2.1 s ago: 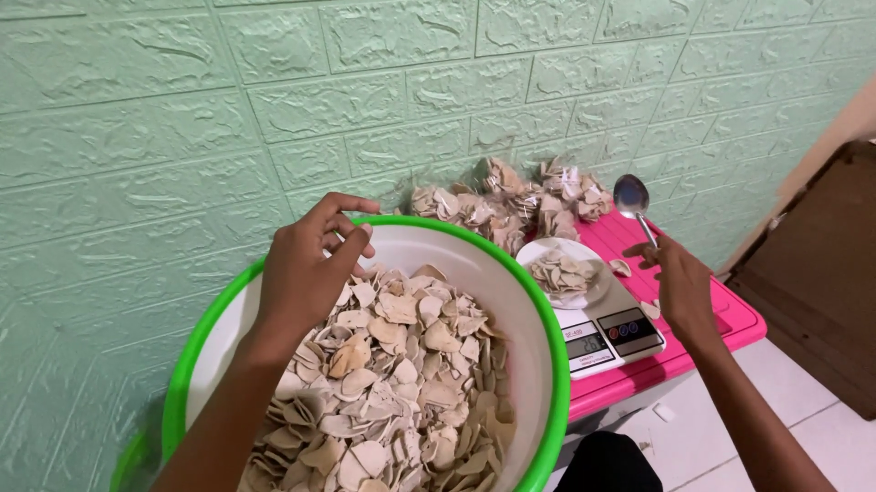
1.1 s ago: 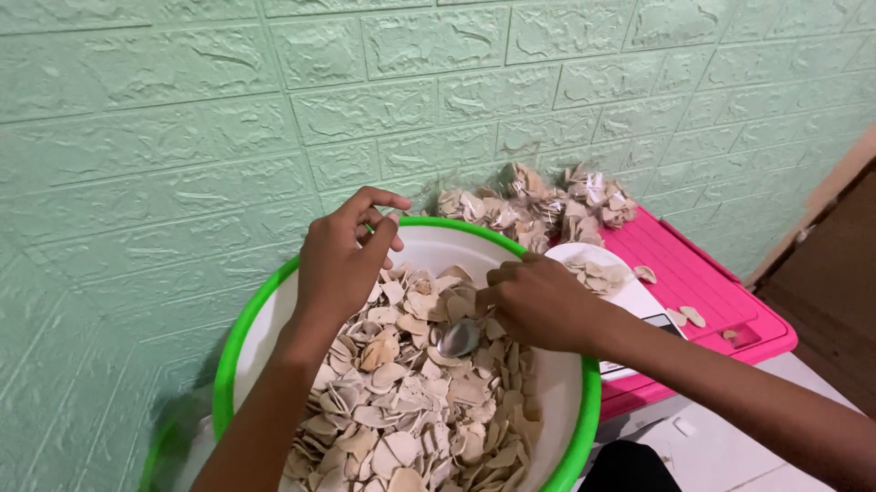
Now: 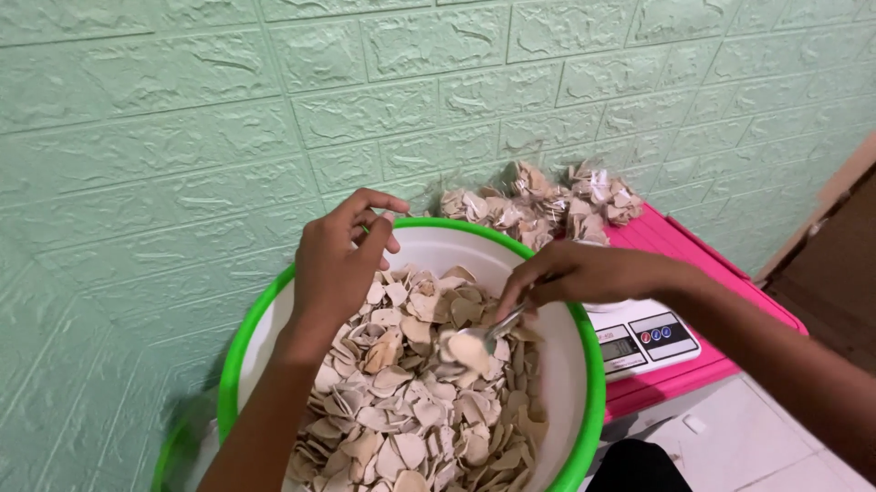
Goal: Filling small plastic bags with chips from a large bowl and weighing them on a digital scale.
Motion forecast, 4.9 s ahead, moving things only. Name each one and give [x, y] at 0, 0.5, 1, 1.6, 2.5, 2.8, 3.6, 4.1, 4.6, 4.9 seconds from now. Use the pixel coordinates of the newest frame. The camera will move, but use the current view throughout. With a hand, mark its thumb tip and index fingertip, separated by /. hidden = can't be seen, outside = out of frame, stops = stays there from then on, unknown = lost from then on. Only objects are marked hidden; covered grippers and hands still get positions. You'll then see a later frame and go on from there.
metal spoon: [493, 332] [665, 244] [635, 244] [642, 216] [609, 204] [629, 196] [674, 236] [668, 252] [685, 234] [655, 216]
left hand: [384, 222]/[406, 211] [381, 225]/[404, 213] [381, 220]/[403, 217] [382, 221]/[405, 222] [383, 221]/[406, 224] [384, 222]/[405, 225] [384, 229]/[406, 231] stops
right hand: [537, 298]/[503, 314] [709, 232]/[679, 235] [669, 242]/[647, 239] [683, 212]/[663, 211] [660, 214]/[638, 201] [653, 220]/[641, 207] [703, 223]/[682, 243] [702, 231]/[678, 246] [721, 216]/[700, 229] [704, 193]/[677, 213]

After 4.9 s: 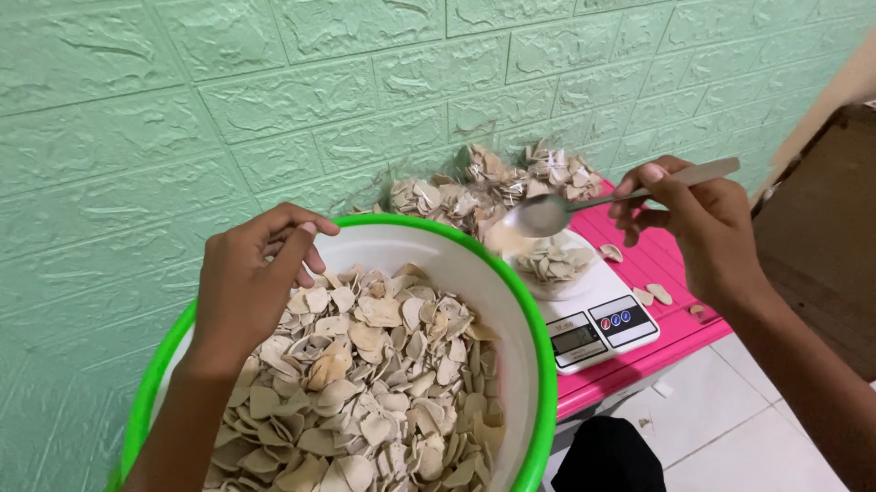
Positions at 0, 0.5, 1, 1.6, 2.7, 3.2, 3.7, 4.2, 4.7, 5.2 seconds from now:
metal spoon: [602, 200] [607, 181] [616, 209] [609, 221] [444, 298] [534, 126] [570, 189] [584, 111] [445, 94] [445, 111]
small clear plastic bag of chips: [554, 262] [554, 262] [554, 262] [554, 262] [554, 262] [554, 262] [556, 265] [554, 202] [456, 158] [454, 162]
left hand: [306, 234]/[332, 235] [307, 233]/[333, 235] [311, 232]/[335, 234] [310, 232]/[335, 233] [306, 227]/[332, 228] [303, 226]/[330, 227] [302, 226]/[331, 227] [301, 227]/[332, 228] [301, 236]/[325, 238] [96, 192]/[133, 173]
right hand: [651, 172]/[624, 195] [653, 156]/[627, 175] [645, 186]/[627, 205] [638, 195]/[621, 213] [515, 282]/[479, 281] [587, 189]/[564, 193] [578, 245]/[593, 239] [563, 197]/[595, 178] [459, 159]/[473, 139] [430, 184]/[454, 164]

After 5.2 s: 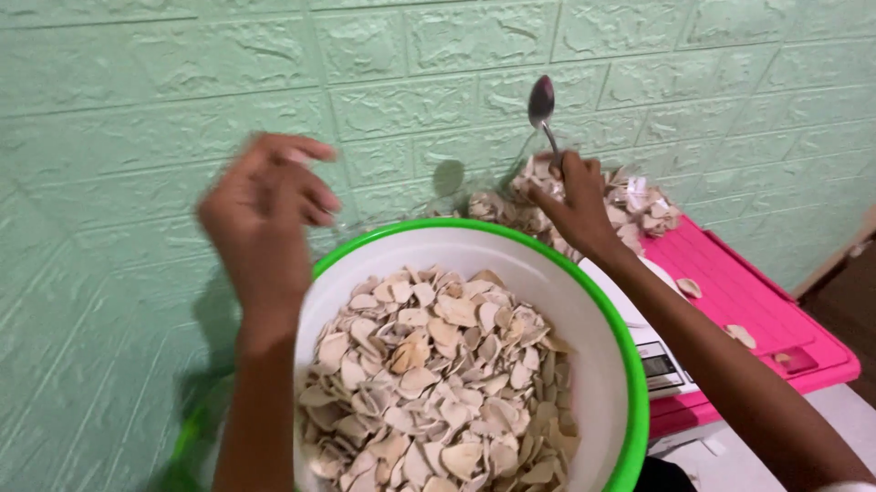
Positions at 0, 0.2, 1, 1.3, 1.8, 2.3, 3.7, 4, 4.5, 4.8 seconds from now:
metal spoon: [549, 130] [490, 214] [486, 236] [487, 238] [490, 231] [477, 277] [463, 208] [449, 222] [503, 201] [487, 200]
small clear plastic bag of chips: hidden hidden hidden [239, 415] [302, 241] [416, 276] [404, 248] [414, 261] [429, 226] [442, 224]
left hand: [292, 171]/[320, 158] [128, 219]/[160, 206] [254, 443]/[251, 442] [220, 409]/[203, 412] [327, 230]/[284, 206] [413, 236]/[415, 220] [381, 198]/[384, 204] [404, 222]/[417, 228] [380, 180]/[400, 158] [417, 188]/[428, 199]
right hand: [524, 195]/[548, 179] [518, 256]/[525, 235] [530, 277]/[529, 255] [532, 274]/[526, 248] [500, 241]/[523, 272] [453, 240]/[430, 246] [448, 237]/[411, 204] [435, 253]/[411, 229] [477, 224]/[432, 186] [469, 224]/[431, 222]

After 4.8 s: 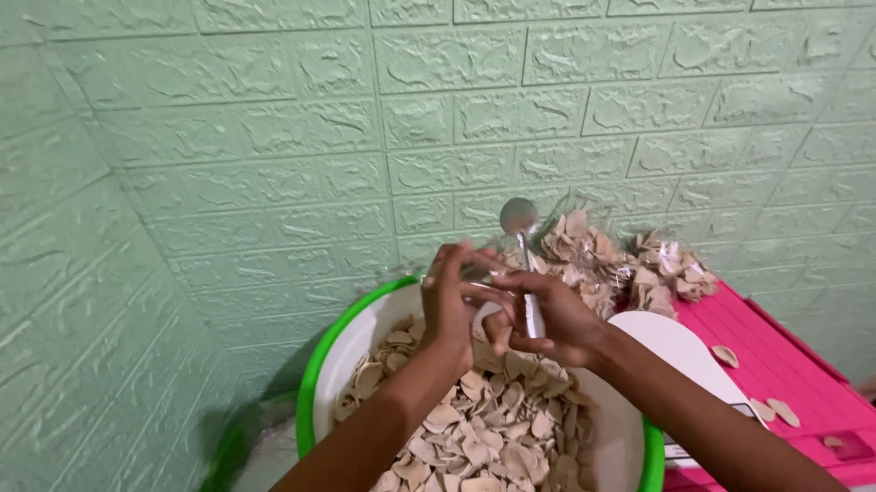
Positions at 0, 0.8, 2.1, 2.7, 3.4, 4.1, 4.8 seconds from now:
metal spoon: [526, 262] [496, 420] [509, 288] [533, 299] outside outside [510, 310]
small clear plastic bag of chips: [485, 280] [408, 269] [432, 288] [399, 279] [416, 294] [436, 302] [447, 296]
left hand: [466, 248]/[474, 258] [358, 232]/[376, 252] [385, 246]/[418, 258] [353, 264]/[375, 265] [372, 269]/[391, 269] [393, 272]/[415, 275] [394, 276]/[421, 278]
right hand: [508, 282]/[474, 278] [525, 427]/[518, 430] [550, 277]/[530, 280] [564, 300]/[560, 297] outside [569, 473]/[553, 473] [534, 308]/[524, 309]

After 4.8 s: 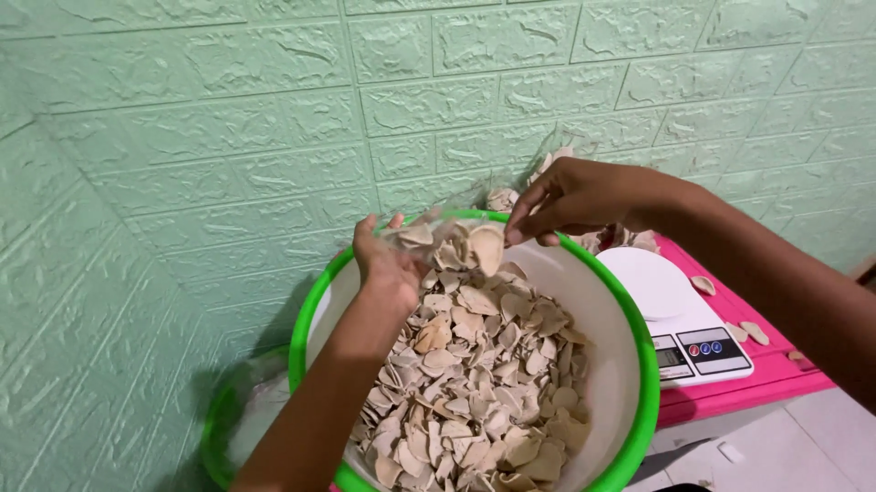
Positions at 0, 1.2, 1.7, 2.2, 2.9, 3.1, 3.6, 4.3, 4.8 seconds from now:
metal spoon: [495, 243] [499, 396] [524, 414] [557, 330] [519, 411] [528, 413] [553, 275] [489, 202] [510, 175]
small clear plastic bag of chips: [427, 235] [419, 231] [430, 234] [436, 243] [435, 242] [438, 246] [444, 247] [438, 238] [474, 223]
left hand: [369, 216]/[398, 218] [382, 224]/[411, 204] [394, 223]/[424, 215] [403, 219]/[430, 223] [400, 216]/[429, 224] [402, 219]/[433, 227] [405, 224]/[443, 227] [382, 218]/[413, 225] [457, 223]/[454, 220]
right hand: [521, 239]/[510, 241] [529, 390]/[516, 399] [554, 396]/[538, 396] [583, 310]/[571, 318] [537, 391]/[521, 397] [549, 394]/[534, 395] [591, 258]/[577, 267] [529, 237]/[516, 198] [521, 206]/[516, 185]

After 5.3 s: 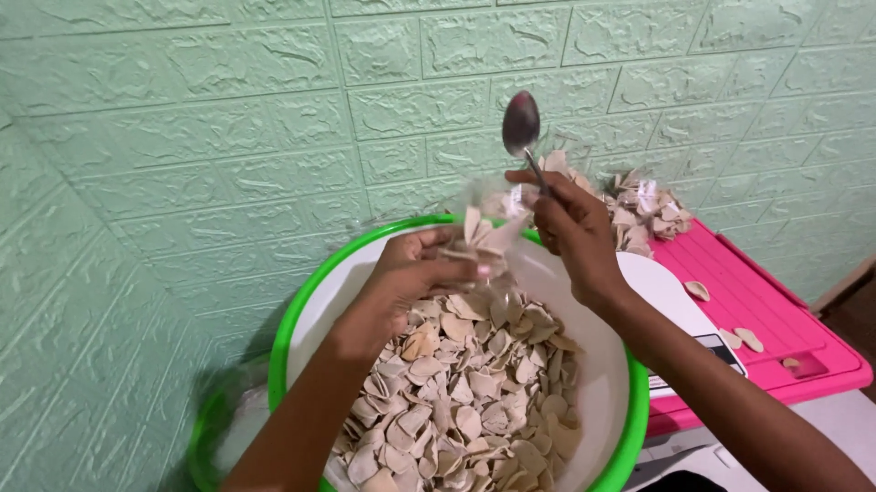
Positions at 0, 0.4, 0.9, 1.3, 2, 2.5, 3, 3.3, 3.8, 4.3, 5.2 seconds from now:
metal spoon: [531, 157] [475, 273] [471, 293] [484, 292] [487, 292] [487, 334] [482, 352] [512, 319] [499, 206] [517, 150] [703, 221]
small clear plastic bag of chips: [483, 235] [429, 204] [445, 208] [452, 214] [453, 217] [457, 223] [451, 231] [452, 246] [479, 262] [497, 250] [635, 282]
left hand: [479, 267]/[463, 237] [451, 225]/[433, 215] [463, 220]/[449, 213] [462, 230]/[449, 210] [466, 241]/[456, 200] [464, 253]/[452, 206] [459, 257]/[443, 213] [456, 274]/[441, 230] [478, 288]/[481, 246] [506, 279]/[484, 198] [497, 267]/[469, 182]
right hand: [536, 204]/[516, 181] [521, 263]/[504, 258] [511, 282]/[508, 292] [532, 282]/[516, 286] [522, 291]/[508, 299] [506, 324]/[491, 327] [501, 330]/[497, 341] [539, 291]/[521, 303] [548, 193]/[528, 187] [513, 249]/[515, 206] [698, 256]/[687, 263]

